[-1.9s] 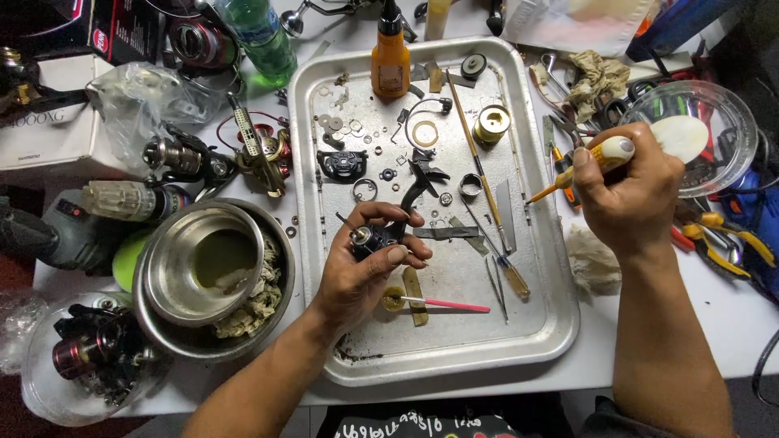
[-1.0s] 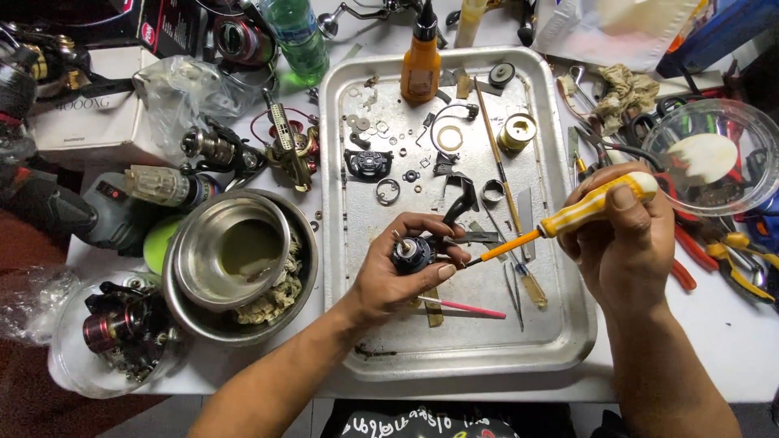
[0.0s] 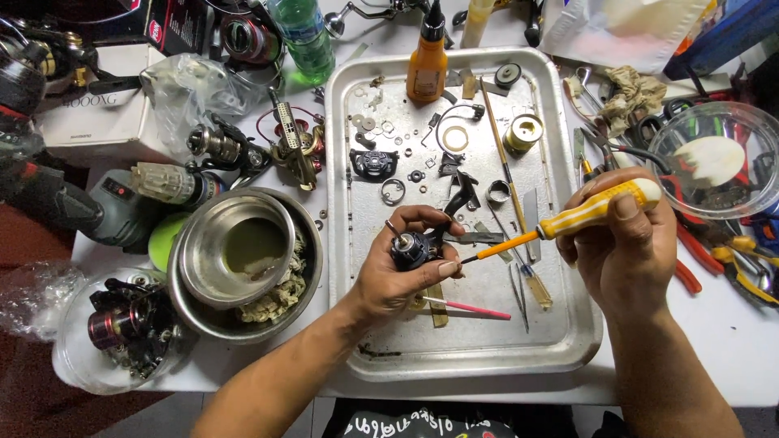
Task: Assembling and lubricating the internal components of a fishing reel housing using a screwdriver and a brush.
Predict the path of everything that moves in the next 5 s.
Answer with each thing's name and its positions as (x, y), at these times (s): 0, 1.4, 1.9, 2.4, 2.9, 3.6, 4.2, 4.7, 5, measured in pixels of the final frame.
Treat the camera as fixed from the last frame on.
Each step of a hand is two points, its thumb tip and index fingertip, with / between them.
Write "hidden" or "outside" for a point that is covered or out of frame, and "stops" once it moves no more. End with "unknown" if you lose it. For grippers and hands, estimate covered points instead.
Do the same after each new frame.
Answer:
yellow and white screwdriver: (564, 223) (567, 239) (567, 242) (569, 245) (573, 242) (528, 283) (517, 297) (512, 287) (507, 268)
black fishing reel housing: (417, 245) (415, 241) (415, 243) (414, 240) (413, 240) (415, 238) (414, 240) (410, 238) (396, 234)
left hand: (452, 268)/(444, 222) (449, 266)/(440, 216) (449, 267)/(441, 217) (448, 264)/(439, 212) (447, 264)/(439, 214) (447, 257)/(443, 222) (446, 259)/(437, 235) (441, 251)/(434, 234) (428, 243)/(419, 225)
right hand: (618, 200)/(597, 191) (613, 241)/(621, 212) (614, 238)/(618, 213) (613, 247)/(622, 221) (624, 242)/(630, 214) (556, 323)/(589, 288) (535, 339)/(563, 308) (536, 337)/(561, 289) (560, 307)/(557, 281)

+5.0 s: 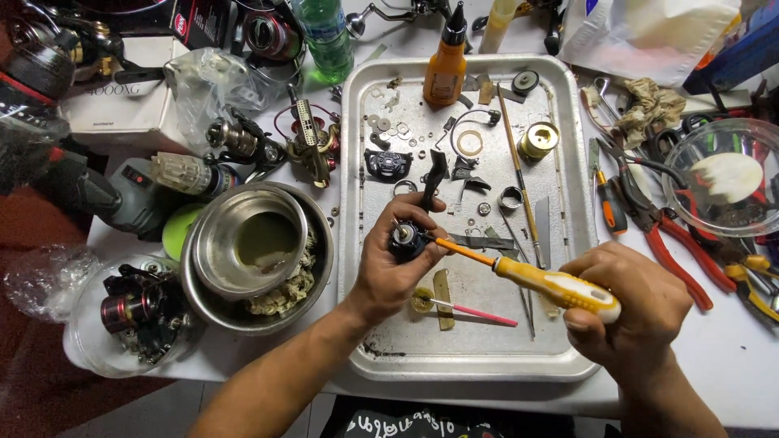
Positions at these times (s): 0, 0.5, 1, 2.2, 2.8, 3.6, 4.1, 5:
yellow and white screwdriver: (521, 274) (510, 252) (507, 245) (508, 243) (511, 244) (507, 245) stops
black fishing reel housing: (410, 235) (398, 231) stops
left hand: (441, 245)/(434, 227) (426, 236)/(419, 219) (426, 231)/(417, 215) (430, 236)/(421, 220) (434, 234)/(418, 225) (431, 232)/(413, 225) (428, 237)/(419, 220) (431, 231)/(413, 226)
right hand: (575, 316)/(571, 290) (571, 281)/(576, 242) (564, 271)/(590, 252) (573, 262)/(564, 236) (577, 274)/(581, 230) (563, 267)/(571, 239) (569, 264)/(559, 289) (560, 265)/(564, 231)

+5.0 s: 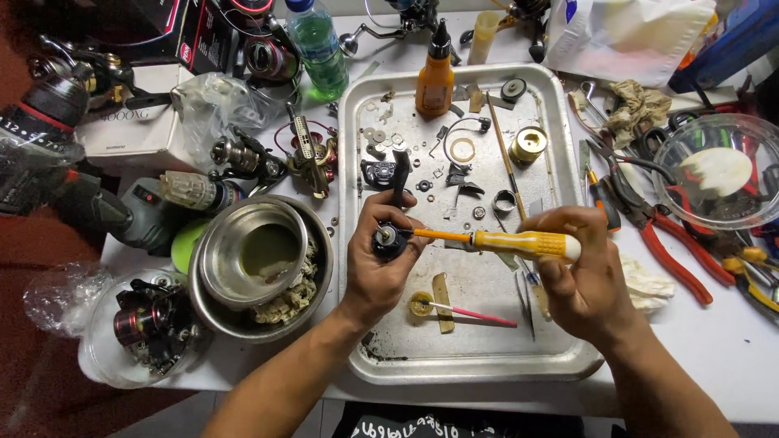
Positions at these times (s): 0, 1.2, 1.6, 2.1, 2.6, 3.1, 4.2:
yellow and white screwdriver: (493, 240) (524, 239) (525, 240) (527, 249) (530, 247) (515, 260) (494, 256)
black fishing reel housing: (389, 235) (381, 222) (382, 222) (389, 227) (391, 227) (393, 216) (392, 218)
left hand: (423, 232)/(405, 228) (414, 230)/(395, 212) (416, 234)/(396, 214) (425, 240)/(408, 221) (426, 242)/(410, 221) (414, 230)/(407, 208) (413, 229)/(406, 209)
right hand: (545, 259)/(550, 227) (572, 246)/(568, 222) (574, 249)/(570, 225) (565, 260)/(563, 244) (572, 264)/(569, 234) (553, 279)/(552, 247) (522, 290)/(542, 242)

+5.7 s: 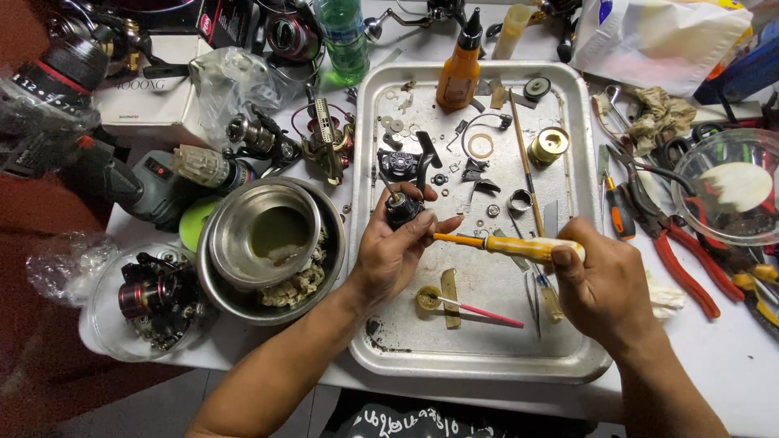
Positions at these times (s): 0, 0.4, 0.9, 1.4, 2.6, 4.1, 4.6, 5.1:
right hand: (561, 251)/(558, 265) (558, 258)/(576, 280) (554, 259)/(569, 230) (553, 258)/(562, 238) (544, 259)/(568, 262) (544, 268)/(561, 278) (544, 252)/(563, 224) (539, 261)/(548, 252)

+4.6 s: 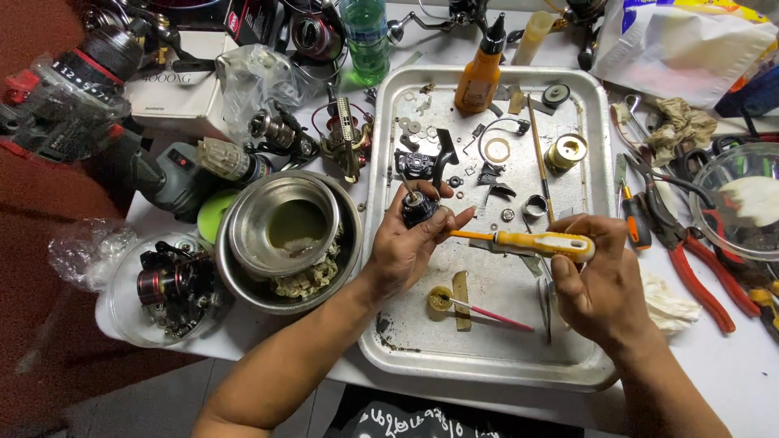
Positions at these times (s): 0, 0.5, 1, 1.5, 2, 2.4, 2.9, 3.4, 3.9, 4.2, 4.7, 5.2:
yellow and white screwdriver: (516, 240) (510, 247) (518, 251) (513, 251) (511, 246) (513, 255) (509, 275) (513, 277) (514, 280) (518, 278) (532, 262) (530, 257)
black fishing reel housing: (420, 204) (418, 203) (422, 209) (420, 207) (418, 204) (421, 207) (433, 219) (439, 226) (442, 231) (444, 231) (442, 224) (446, 231)
left hand: (443, 216)/(437, 198) (441, 215)/(434, 193) (444, 221)/(439, 202) (443, 220)/(438, 199) (440, 219)/(434, 195) (444, 219)/(437, 199) (458, 228)/(445, 210) (463, 238)/(454, 218) (465, 240)/(458, 221) (468, 243)/(460, 219) (459, 246)/(461, 217) (460, 251)/(468, 227)
right hand: (560, 257)/(580, 230) (555, 265)/(562, 258) (565, 262)/(582, 272) (559, 265)/(568, 272) (541, 266)/(565, 237) (524, 269)/(547, 256) (506, 275)/(494, 286) (506, 276)/(497, 285) (498, 283)/(496, 277) (502, 283)/(500, 273) (526, 282)/(525, 254) (531, 265)/(530, 255)

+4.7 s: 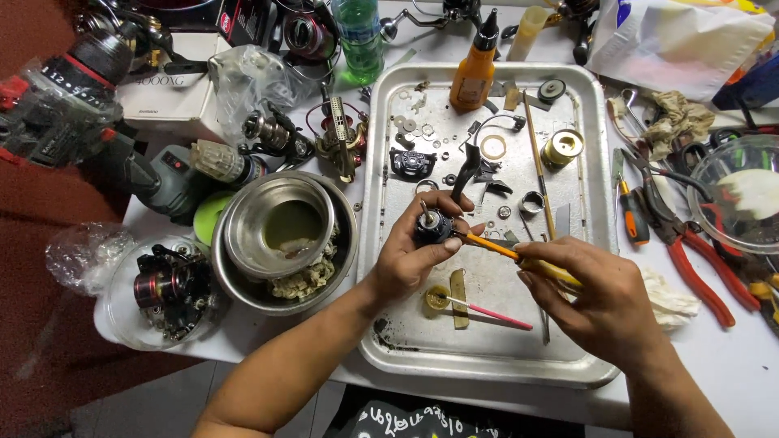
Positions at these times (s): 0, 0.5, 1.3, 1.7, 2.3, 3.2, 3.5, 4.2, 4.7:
yellow and white screwdriver: (527, 259) (525, 255) (518, 279) (515, 272) (518, 276) (526, 271) (510, 261) (495, 274) (498, 285)
black fishing reel housing: (437, 223) (441, 230) (441, 239) (438, 237) (446, 238) (435, 217) (436, 215) (434, 214) (439, 219)
left hand: (453, 245)/(456, 215) (455, 250)/(463, 225) (452, 267)/(459, 242) (454, 257)/(458, 238) (458, 261)/(466, 239) (452, 226)/(455, 211) (427, 197)/(450, 205) (445, 218)/(454, 214) (451, 231)/(457, 219)
right hand: (522, 280)/(520, 251) (527, 263)/(525, 252) (514, 288)/(510, 280) (500, 285)/(507, 262) (499, 286)/(505, 268) (521, 279)/(514, 266) (510, 281)/(499, 257) (498, 292)/(484, 266) (492, 288)/(477, 281)

